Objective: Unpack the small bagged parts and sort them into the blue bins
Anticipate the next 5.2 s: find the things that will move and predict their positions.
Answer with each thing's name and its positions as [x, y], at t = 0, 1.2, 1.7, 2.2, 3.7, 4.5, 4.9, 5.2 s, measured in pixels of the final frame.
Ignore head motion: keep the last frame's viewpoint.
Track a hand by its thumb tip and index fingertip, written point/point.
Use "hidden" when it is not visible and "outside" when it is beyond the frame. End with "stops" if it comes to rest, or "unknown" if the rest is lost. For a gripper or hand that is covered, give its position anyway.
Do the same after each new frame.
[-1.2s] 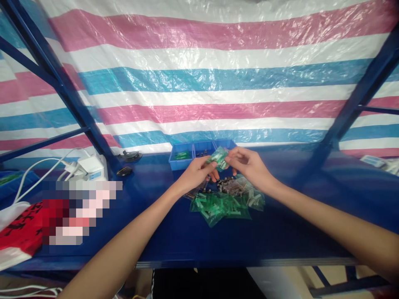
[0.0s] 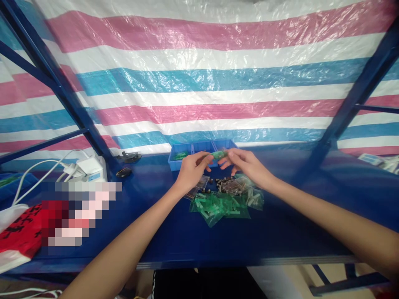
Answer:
small bag of green parts: [219, 155] [226, 151] stops
small black part: hidden hidden [216, 172] [218, 167] [218, 166] [217, 168] [218, 165] [217, 164]
left hand: [214, 156]/[214, 160] [211, 180]/[214, 180] [215, 175]/[216, 172] [219, 171]/[217, 168] [218, 170]/[219, 167] [220, 164]/[215, 176] [223, 168]/[217, 171] [221, 166]/[218, 171]
right hand: [226, 153]/[221, 159] [221, 168]/[220, 173] [219, 172]/[217, 177] [219, 167]/[220, 176] [217, 167]/[221, 174] [220, 168]/[218, 168] [221, 169]/[219, 170] [220, 166]/[218, 166]

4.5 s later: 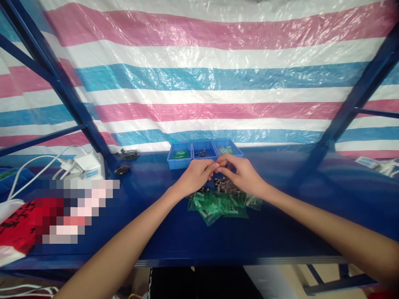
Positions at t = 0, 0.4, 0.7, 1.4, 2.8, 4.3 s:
small black part: [216, 168] [217, 165] [217, 163] [206, 144] hidden hidden
left hand: [219, 164]/[214, 175] [222, 168]/[216, 171] [220, 166]/[217, 170] [195, 150]/[197, 150] [201, 185]/[199, 181] [215, 165]/[213, 173]
right hand: [219, 168]/[217, 167] [220, 168]/[218, 169] [219, 166]/[217, 166] [210, 143]/[208, 145] [215, 178]/[212, 183] [214, 165]/[217, 168]

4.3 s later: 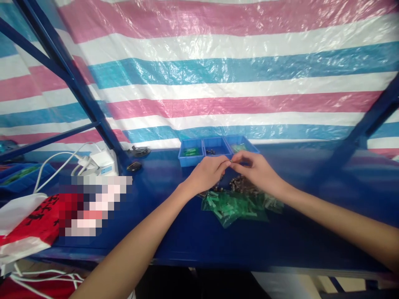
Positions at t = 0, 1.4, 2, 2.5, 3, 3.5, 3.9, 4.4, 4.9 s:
small black part: [230, 163] [231, 156] [229, 159] [229, 159] [223, 153] hidden hidden hidden hidden
small black part: hidden hidden hidden hidden hidden hidden hidden [224, 176] [230, 170]
left hand: [230, 162]/[227, 171] [230, 160]/[233, 157] [227, 161]/[235, 157] [229, 158]/[230, 163] [221, 154]/[223, 159] [209, 151]/[207, 159] [224, 175]/[221, 176] [223, 178]/[223, 176] [231, 170]/[226, 172]
right hand: [229, 162]/[232, 165] [230, 158]/[229, 164] [230, 159]/[232, 168] [229, 160]/[229, 167] [227, 156]/[226, 158] [223, 147]/[220, 145] [233, 175]/[232, 177] [231, 175]/[230, 178] [233, 171]/[230, 172]

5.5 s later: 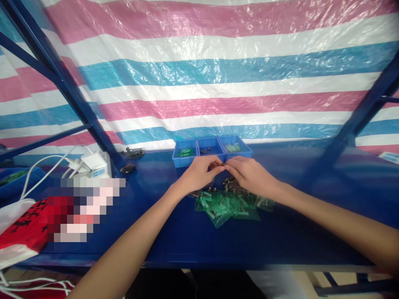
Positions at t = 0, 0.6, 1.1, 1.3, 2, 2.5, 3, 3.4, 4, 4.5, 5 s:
small black part: [224, 166] [223, 167] [224, 166] [225, 165] [225, 161] [224, 162] [221, 148] hidden hidden hidden hidden
clear bag of metal parts: hidden hidden hidden hidden hidden hidden hidden hidden [207, 180] [221, 165] [231, 163]
left hand: [224, 168]/[224, 171] [222, 165]/[221, 174] [226, 169]/[221, 175] [226, 166]/[220, 170] [224, 164]/[224, 161] [225, 161]/[222, 168] [214, 151]/[214, 153] [214, 169]/[214, 168] [207, 185]/[206, 177] [222, 171]/[225, 161] [223, 170]/[228, 161]
right hand: [227, 167]/[229, 175] [224, 169]/[228, 175] [229, 163]/[224, 168] [227, 165]/[225, 173] [226, 163]/[224, 171] [226, 164]/[223, 164] [223, 149]/[222, 149] [219, 143]/[219, 143] [230, 175]/[227, 180] [228, 170]/[225, 166] [231, 161]/[232, 157]

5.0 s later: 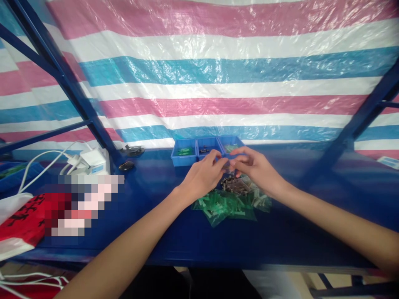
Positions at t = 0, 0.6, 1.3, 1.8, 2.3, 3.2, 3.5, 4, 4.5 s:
clear bag of metal parts: [229, 163] [225, 167] [227, 157] [227, 145] [229, 146] stops
small bag of green parts: [206, 202] [206, 202] [206, 202] [206, 202] [206, 202] [206, 202] [206, 202] [209, 190] [217, 167]
left hand: [222, 170]/[227, 161] [225, 168]/[218, 174] [223, 165]/[229, 161] [215, 166]/[219, 163] [215, 167]/[219, 164] [205, 185]/[207, 170] [208, 202]/[206, 185] [215, 200]/[211, 183] [229, 177]/[227, 160]
right hand: [229, 161]/[231, 157] [229, 165]/[227, 169] [231, 156]/[230, 166] [225, 148]/[220, 142] [230, 140]/[226, 140] [228, 170]/[227, 171] [224, 186]/[221, 187] [223, 186]/[220, 189] [225, 165]/[229, 176]

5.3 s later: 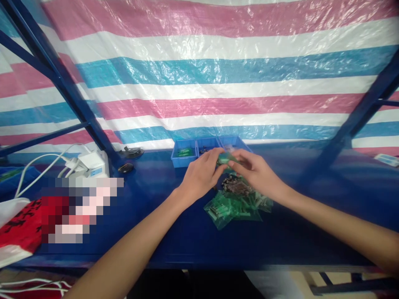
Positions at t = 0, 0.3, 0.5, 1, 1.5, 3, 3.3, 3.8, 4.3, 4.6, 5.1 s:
small bag of green parts: [225, 158] [228, 162] [227, 163] [225, 160] [226, 159] [185, 151] stops
small black part: hidden hidden hidden hidden hidden [213, 188] [213, 188] [213, 188] [213, 188] [214, 188] [217, 176]
left hand: [225, 165]/[224, 152] [224, 171]/[223, 158] [224, 177]/[229, 163] [220, 164]/[224, 160] [221, 162]/[219, 154] [183, 149]/[184, 151] [189, 153]/[185, 161] [212, 174]/[210, 174] [213, 193]/[214, 185] [213, 190]/[211, 187] [218, 176]/[214, 176]
right hand: [227, 163]/[229, 165] [229, 159]/[232, 165] [228, 160]/[228, 164] [230, 157]/[225, 158] [227, 161]/[229, 168] [207, 150]/[207, 150] [235, 165]/[232, 167] [227, 182]/[222, 183] [226, 180]/[220, 182] [226, 182]/[219, 181] [228, 180]/[221, 177]

